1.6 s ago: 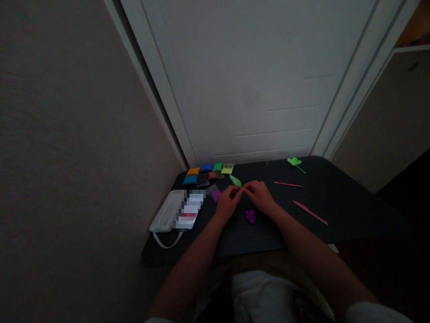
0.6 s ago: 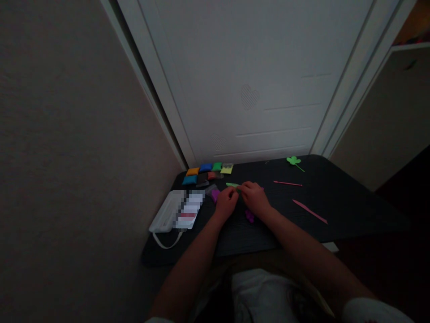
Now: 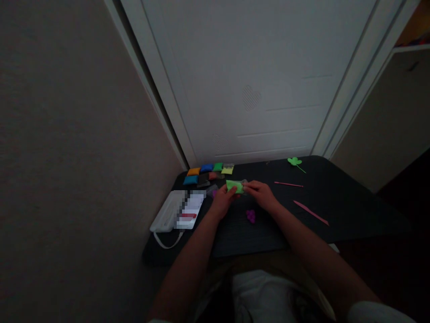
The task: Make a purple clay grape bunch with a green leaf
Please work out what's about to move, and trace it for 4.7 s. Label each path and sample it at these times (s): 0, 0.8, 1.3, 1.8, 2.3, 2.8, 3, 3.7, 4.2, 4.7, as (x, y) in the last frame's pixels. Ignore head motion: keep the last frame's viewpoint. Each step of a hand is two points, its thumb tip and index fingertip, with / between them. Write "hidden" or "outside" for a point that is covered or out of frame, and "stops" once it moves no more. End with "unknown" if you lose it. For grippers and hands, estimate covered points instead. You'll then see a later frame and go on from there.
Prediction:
small green clay piece: hidden hidden (247, 188) (248, 192) (251, 191) (256, 189) (257, 190) hidden hidden hidden
right hand: (245, 189)/(240, 187) (244, 190)/(244, 191) (250, 185)/(247, 182) (245, 194)/(241, 188) (246, 193)/(246, 195) (253, 182)/(255, 182) (253, 185)/(251, 182) (245, 194)/(243, 192) stops

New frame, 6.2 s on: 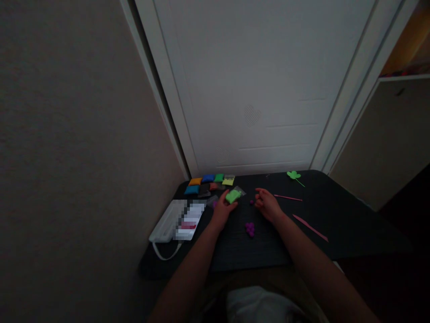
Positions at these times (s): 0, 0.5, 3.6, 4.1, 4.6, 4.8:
left hand: (237, 202)/(230, 190) (235, 205)/(231, 195) (213, 225)/(221, 200) (218, 223)/(225, 202) (229, 207)/(240, 202) (228, 203)/(237, 199)
right hand: (259, 189)/(257, 190) (260, 189)/(258, 189) (234, 237)/(242, 202) (244, 241)/(247, 207) (232, 216)/(220, 209) (229, 206)/(222, 198)

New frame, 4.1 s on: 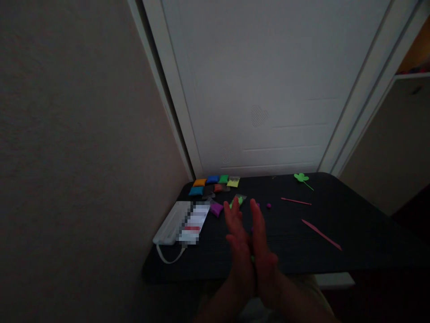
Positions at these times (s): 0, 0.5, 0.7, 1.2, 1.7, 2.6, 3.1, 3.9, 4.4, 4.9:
small green clay piece: (253, 259) hidden hidden hidden (287, 278) hidden hidden hidden hidden hidden
left hand: (226, 229)/(232, 206) (235, 210)/(247, 205) (234, 206)/(244, 202) (263, 222)/(267, 228) (286, 242)/(311, 276) (245, 198)/(244, 190) (256, 208)/(254, 194) unknown
right hand: (255, 251)/(257, 213) (239, 221)/(227, 213) (237, 211)/(229, 202) (288, 168)/(285, 163) outside (267, 195)/(263, 191) (256, 215)/(248, 206) unknown

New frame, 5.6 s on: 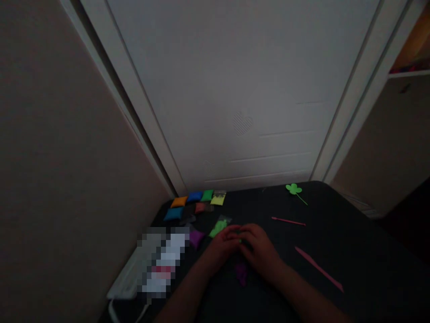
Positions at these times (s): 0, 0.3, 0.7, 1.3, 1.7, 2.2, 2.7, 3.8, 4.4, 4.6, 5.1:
left hand: (238, 241)/(239, 226) (239, 244)/(239, 228) (239, 245)/(240, 229) (238, 246)/(239, 231) (238, 248)/(238, 231) (236, 247)/(237, 230) (237, 249)/(238, 232) stops
right hand: (242, 244)/(236, 237) (242, 247)/(237, 240) (241, 247)/(236, 241) (241, 249)/(236, 242) (240, 250)/(236, 243) (240, 248)/(236, 243) (239, 251)/(235, 244) (238, 251)/(234, 244) stops

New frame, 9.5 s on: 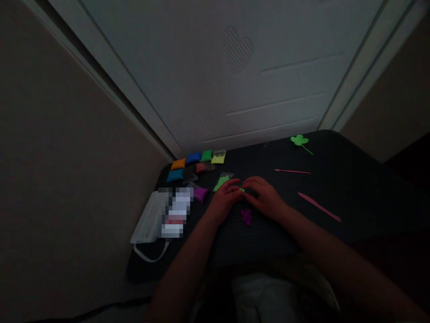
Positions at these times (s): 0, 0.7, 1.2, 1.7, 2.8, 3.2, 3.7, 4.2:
left hand: (241, 193)/(239, 181) (242, 199)/(240, 184) (242, 199)/(240, 183) (242, 200)/(240, 184) stops
right hand: (245, 195)/(241, 190) (244, 200)/(239, 195) (244, 201)/(239, 196) (243, 202)/(239, 197) (243, 203)/(238, 199) stops

